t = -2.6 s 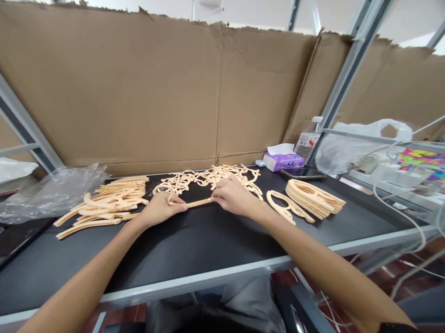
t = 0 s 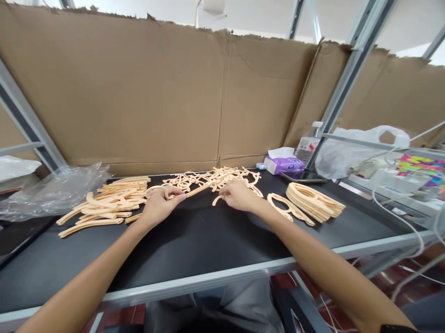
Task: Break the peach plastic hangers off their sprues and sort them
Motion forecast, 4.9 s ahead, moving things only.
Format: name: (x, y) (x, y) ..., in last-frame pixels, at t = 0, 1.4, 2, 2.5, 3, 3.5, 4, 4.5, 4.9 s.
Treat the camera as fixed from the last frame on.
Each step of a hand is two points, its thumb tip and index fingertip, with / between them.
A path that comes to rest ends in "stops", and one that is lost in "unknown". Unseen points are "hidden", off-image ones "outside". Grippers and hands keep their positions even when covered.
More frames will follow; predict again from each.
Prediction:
peach plastic folding hanger: (207, 185) (199, 179) (218, 176) (227, 171) (224, 177) (224, 178) (222, 181) (220, 185) (221, 186)
small curved peach plastic clip: hidden (188, 209) (188, 209) (194, 213) (173, 221) (185, 201) stops
small curved peach plastic clip: (218, 199) (208, 204) (208, 204) (208, 204) (208, 204) (208, 204) hidden hidden hidden
left hand: (185, 194)/(183, 197) (189, 196)/(185, 200) (180, 205)/(186, 200) (198, 215)/(193, 213) (192, 214)/(184, 214) (189, 205)/(183, 202) (188, 204)/(184, 200) (190, 208)/(186, 206) (189, 206)/(184, 201)
right hand: (225, 196)/(220, 199) (206, 189)/(208, 185) (216, 178)/(220, 179) (224, 171)/(230, 178) (226, 176)/(234, 184) (224, 178)/(231, 184) (223, 179)/(230, 186) (213, 187)/(222, 193) (214, 184)/(223, 195)

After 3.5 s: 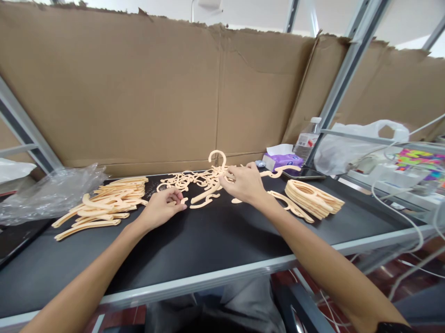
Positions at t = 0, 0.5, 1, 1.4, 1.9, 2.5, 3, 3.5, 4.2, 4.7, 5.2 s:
peach plastic folding hanger: (222, 177) (220, 180) (219, 184) (219, 185) (217, 191) (214, 193) (217, 191) (218, 189) (216, 191) stops
small curved peach plastic clip: (184, 201) (183, 199) (184, 204) (184, 201) (180, 195) (182, 197) (180, 197) (180, 200) (177, 214) (180, 217) (183, 222)
left hand: (187, 205)/(181, 202) (186, 204)/(183, 200) (188, 208)/(184, 206) (187, 206)/(182, 201) (186, 200)/(179, 195) (187, 203)/(181, 198) (186, 203)/(183, 201) (185, 205)/(185, 205) (184, 215)/(186, 215) (184, 222)/(188, 224) (186, 225)/(187, 228)
right hand: (223, 177)/(230, 183) (221, 178)/(228, 184) (211, 186)/(221, 192) (212, 183)/(221, 194) (209, 191)/(212, 193) (209, 191)/(217, 198) (209, 189)/(223, 195) (213, 186)/(224, 194) (210, 190)/(224, 195) stops

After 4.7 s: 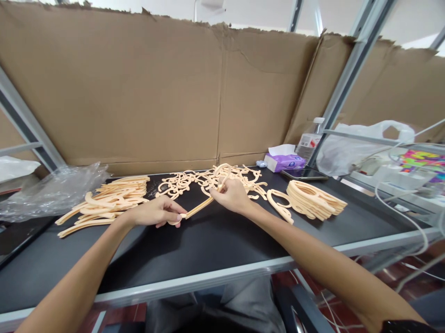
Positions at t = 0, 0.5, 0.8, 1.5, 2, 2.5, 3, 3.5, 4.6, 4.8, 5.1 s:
peach plastic folding hanger: (218, 191) (218, 192) (219, 192) (221, 192) (220, 191) (224, 185) (223, 186) (224, 185) stops
small curved peach plastic clip: (181, 216) (184, 221) (185, 219) (186, 224) (186, 220) (181, 216) (180, 213) (182, 211) (182, 209) (180, 208) (179, 206)
left hand: (185, 221)/(189, 223) (187, 224)/(187, 227) (188, 223)/(189, 225) (190, 228)/(188, 230) (191, 226)/(190, 227) (193, 210)/(185, 227) (192, 206)/(178, 225) (192, 206)/(178, 224) (189, 209)/(181, 226) (189, 207)/(175, 224) (189, 203)/(173, 221)
right hand: (211, 189)/(224, 194) (213, 191)/(224, 194) (214, 190)/(225, 194) (215, 192)/(226, 194) (215, 189)/(226, 192) (218, 183)/(230, 188) (210, 189)/(223, 193) (214, 182)/(227, 189) (217, 182)/(228, 188) stops

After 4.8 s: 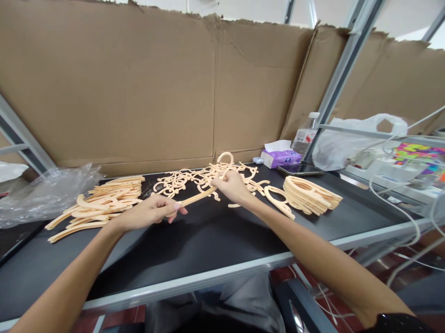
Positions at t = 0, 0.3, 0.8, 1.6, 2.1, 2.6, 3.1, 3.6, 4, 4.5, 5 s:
small curved peach plastic clip: (175, 208) (174, 206) (174, 209) (178, 219) (181, 219) (176, 213) (172, 217) (172, 218) (175, 219) (176, 220) (181, 224)
left hand: (184, 207)/(171, 225) (183, 203)/(168, 222) (182, 207)/(168, 227) (187, 217)/(185, 227) (190, 218)/(185, 233) (185, 203)/(189, 218) (185, 206)/(190, 219) (185, 208)/(193, 215) (186, 211)/(190, 221) (187, 210)/(191, 224) (193, 218)/(191, 230)

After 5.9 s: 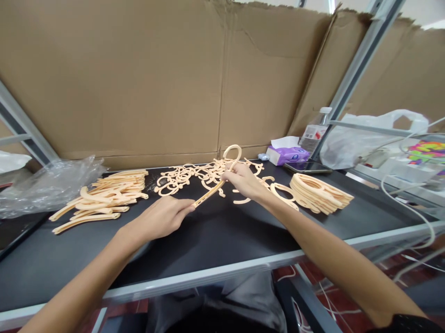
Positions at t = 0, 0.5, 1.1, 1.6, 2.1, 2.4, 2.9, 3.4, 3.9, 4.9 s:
peach plastic folding hanger: (226, 177) (228, 173) (227, 174) (226, 171) (217, 166) (219, 170) (221, 169) (223, 165) (195, 143) (211, 155)
left hand: (194, 207)/(190, 218) (194, 204)/(185, 200) (192, 198)/(180, 204) (196, 200)/(183, 206) (188, 196)/(182, 202) (193, 204)/(186, 211) (191, 202)/(183, 209) (188, 194)/(183, 195) (173, 182)/(171, 183) (175, 182)/(172, 177)
right hand: (222, 176)/(229, 179) (223, 171)/(231, 176) (222, 172)/(229, 178) (221, 171)/(226, 177) (215, 166)/(219, 169) (217, 170)/(223, 175) (217, 170)/(223, 174) (218, 164)/(226, 171) (224, 151)/(225, 155) (219, 160)/(225, 171)

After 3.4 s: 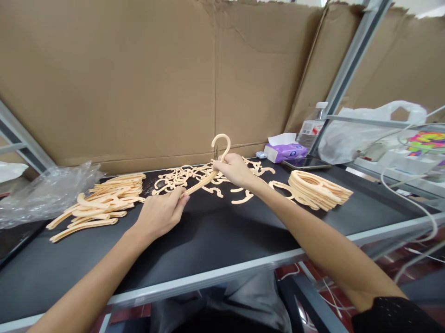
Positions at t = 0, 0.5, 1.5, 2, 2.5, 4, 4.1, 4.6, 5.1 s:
peach plastic folding hanger: (219, 166) (191, 145) (207, 156) (212, 153) (192, 168) (176, 177) (170, 175) (167, 171) (177, 179)
left hand: (185, 197)/(181, 198) (170, 185)/(168, 186) (171, 185)/(168, 180) (166, 179)/(162, 185) (182, 195)/(177, 178) (168, 176)/(173, 180) (163, 174)/(169, 177) (157, 173)/(167, 172) (173, 178)/(177, 181)
right hand: (214, 165)/(222, 172) (219, 152)/(221, 155) (215, 161)/(222, 171) (218, 159)/(224, 168) (201, 172)/(211, 177) (198, 187)/(199, 173) (198, 189)/(200, 176) (198, 186)/(211, 188) (194, 177)/(198, 182)

